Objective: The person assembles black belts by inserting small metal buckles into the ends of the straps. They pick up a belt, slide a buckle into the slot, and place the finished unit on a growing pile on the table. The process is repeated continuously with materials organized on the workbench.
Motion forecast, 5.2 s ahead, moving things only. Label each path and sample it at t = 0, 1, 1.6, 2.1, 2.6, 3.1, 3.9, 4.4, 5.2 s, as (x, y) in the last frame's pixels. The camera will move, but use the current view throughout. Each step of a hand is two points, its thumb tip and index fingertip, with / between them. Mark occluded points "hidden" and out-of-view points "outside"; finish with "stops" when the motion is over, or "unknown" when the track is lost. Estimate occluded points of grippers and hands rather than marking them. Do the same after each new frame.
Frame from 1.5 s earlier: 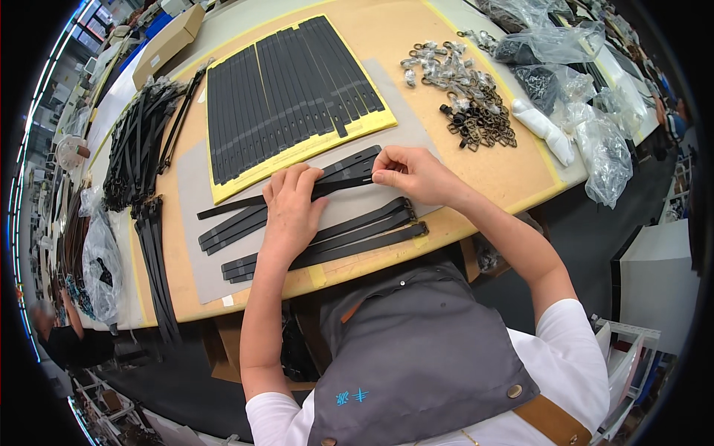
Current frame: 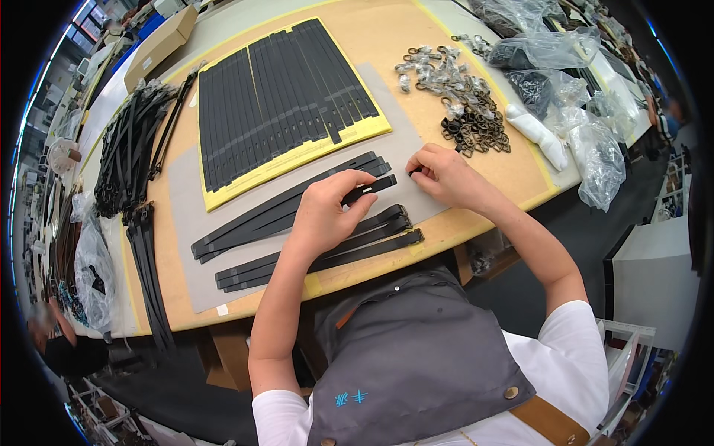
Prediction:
black leather strap: (297, 219) (298, 233) (298, 231) (298, 231) (298, 235) (298, 235) (293, 240) (295, 241) (295, 230)
small metal buckle: hidden hidden (446, 144) (449, 158) (442, 161) (404, 201) (373, 208) (372, 212) (377, 193)
small black keeper loop: (415, 171) (386, 186) (359, 197) hidden hidden hidden hidden hidden hidden
left hand: (371, 197)/(369, 179) (380, 205)/(375, 185) (377, 204)/(367, 186) (376, 205)/(367, 187) (376, 209)/(369, 194) (376, 217)/(370, 205) (374, 217)/(367, 205) (383, 218)/(373, 209) (371, 207)/(362, 195)
right hand: (416, 178)/(414, 170) (385, 188)/(384, 172) (452, 145)/(451, 143) (456, 161)/(458, 157) (446, 164)/(450, 161) (408, 197)/(410, 196) (381, 207)/(385, 199) (374, 208)/(388, 199) (387, 189)/(382, 184)

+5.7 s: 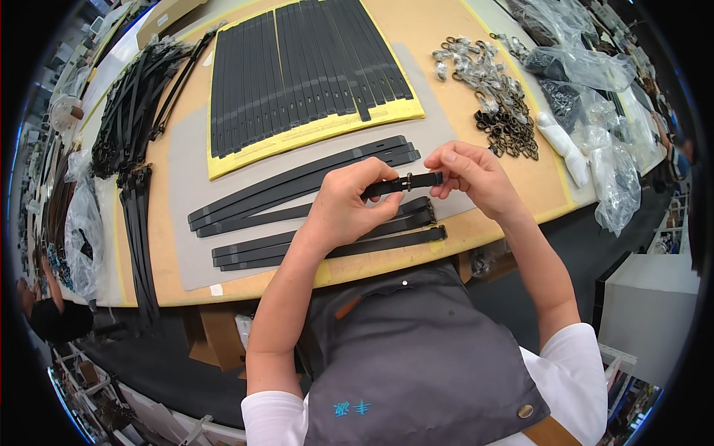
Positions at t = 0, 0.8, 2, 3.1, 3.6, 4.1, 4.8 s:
black leather strap: (311, 210) (314, 209) (314, 211) (318, 215) (328, 207) (325, 224) (292, 230)
small metal buckle: (406, 183) (399, 194) hidden hidden (440, 189) (424, 191) (424, 191)
left hand: (398, 197)/(391, 182) (402, 205)/(396, 186) (397, 206)/(394, 192) (401, 207)/(398, 196) (365, 207)/(366, 194) (330, 220)/(329, 214) (376, 190)/(376, 167)
right hand: (441, 164)/(427, 163) (400, 197)/(402, 199) (405, 196)/(407, 203) (400, 199)/(407, 208) (405, 193)/(424, 202) (404, 164)/(410, 153) (462, 146)/(466, 144)

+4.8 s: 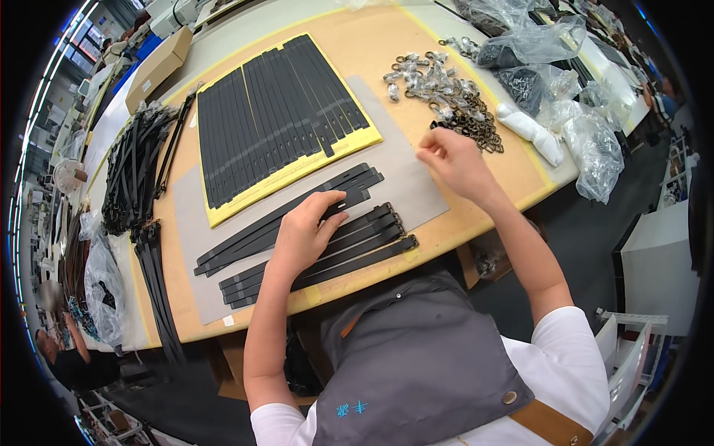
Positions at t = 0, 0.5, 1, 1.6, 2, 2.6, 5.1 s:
black leather strap: (284, 233) (287, 238) (285, 241) (281, 243) (178, 247) (284, 239) (279, 251)
small black keeper loop: (423, 151) (423, 191) (378, 187) hidden hidden hidden hidden
left hand: (347, 216)/(343, 196) (353, 214)/(348, 199) (354, 219)/(347, 205) (350, 221)/(345, 203) (214, 209)/(203, 198) (345, 208)/(337, 197) (352, 217)/(346, 218)
right hand: (420, 159)/(424, 156) (424, 187)/(419, 183) (381, 193)/(377, 189) (364, 179)/(355, 185) (355, 202)/(350, 193) (462, 142)/(464, 140) (357, 220)/(354, 200)

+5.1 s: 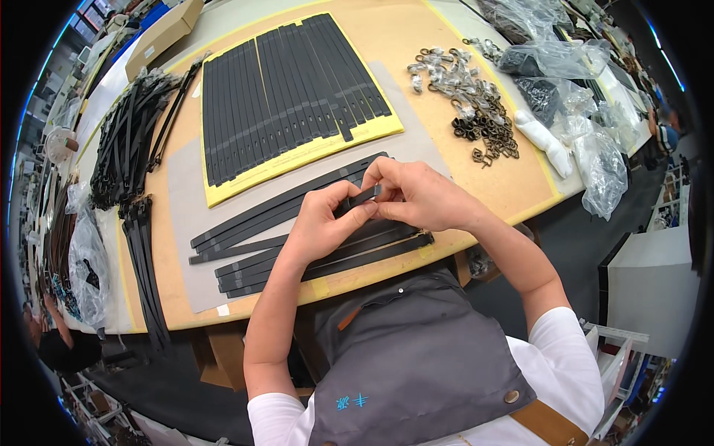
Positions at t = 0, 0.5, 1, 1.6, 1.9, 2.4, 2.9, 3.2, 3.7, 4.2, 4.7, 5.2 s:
small metal buckle: (377, 192) (366, 191) (386, 178) (378, 190) (379, 189) (369, 199) (371, 201) (373, 201) (381, 197) (383, 195) hidden hidden
left hand: (371, 207)/(363, 208) (362, 199)/(358, 201) (368, 201)/(358, 189) (373, 207)/(361, 194) (372, 205)/(360, 194) (374, 207)/(362, 195) (369, 213)/(358, 201) (369, 213)/(357, 203) (377, 213)/(365, 195) (374, 212)/(364, 197) (373, 218)/(370, 204) (374, 219)/(366, 205)
right hand: (376, 211)/(374, 190) (370, 193)/(368, 195) (398, 171)/(394, 173) (385, 193)/(389, 187) (383, 190)/(393, 187) (378, 200)/(375, 190) (380, 198)/(382, 188) (378, 198)/(384, 190) (382, 192)/(384, 187) (410, 185)/(392, 181) (370, 211)/(375, 210) (382, 203)/(380, 206)

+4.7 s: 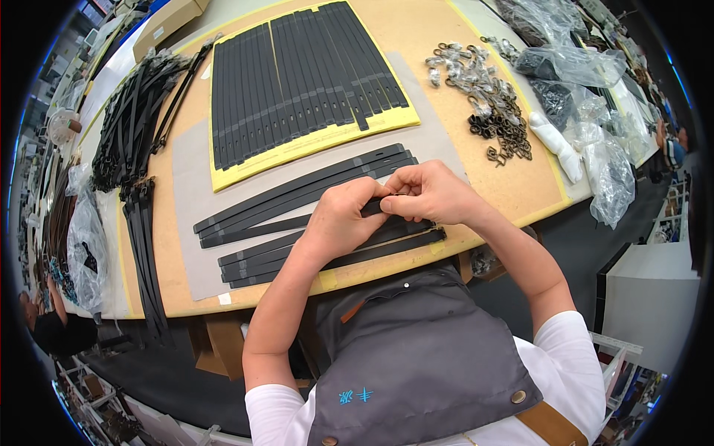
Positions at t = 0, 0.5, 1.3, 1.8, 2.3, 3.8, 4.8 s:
left hand: (386, 210)/(384, 196) (386, 211)/(379, 197) (383, 213)/(376, 198) (385, 212)/(381, 195) (383, 212)/(382, 200) (359, 184)/(353, 174) (367, 185)/(367, 169)
right hand: (384, 203)/(387, 203) (396, 195)/(393, 199) (397, 197)/(395, 201) (398, 197)/(397, 201) (386, 205)/(396, 210) (407, 179)/(413, 168) (491, 152)/(493, 145)

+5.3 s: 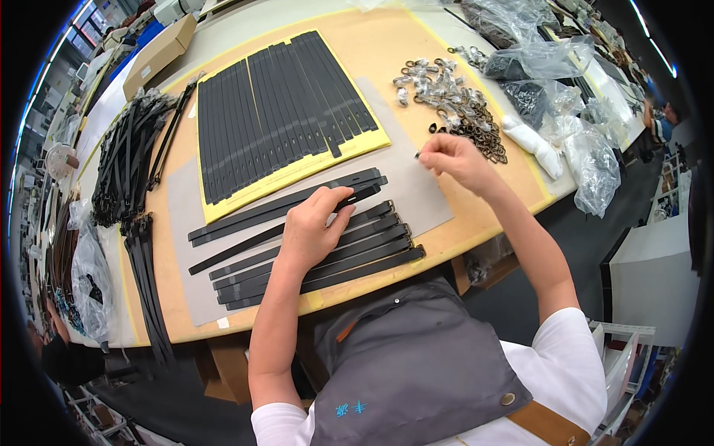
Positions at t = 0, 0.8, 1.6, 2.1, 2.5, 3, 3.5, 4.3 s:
black leather strap: (283, 229) (282, 236) (291, 238) stops
small metal buckle: hidden hidden hidden (460, 153) (452, 144) (391, 206) (366, 219) (360, 216)
small black keeper loop: (418, 156) (371, 183) hidden hidden hidden hidden hidden hidden
left hand: (350, 209)/(350, 193) (348, 211)/(350, 192) (355, 219)/(350, 205) (351, 215)/(347, 203) (355, 217)/(348, 204) (360, 226)/(357, 211) (361, 229)/(356, 217) (362, 227)/(357, 212)
right hand: (422, 159)/(425, 162) (377, 182)/(370, 186) (369, 198)/(373, 204) (463, 156)/(464, 152) (457, 157)/(462, 154) (396, 209)/(396, 207) (372, 222)/(374, 216) (364, 212)/(372, 202)

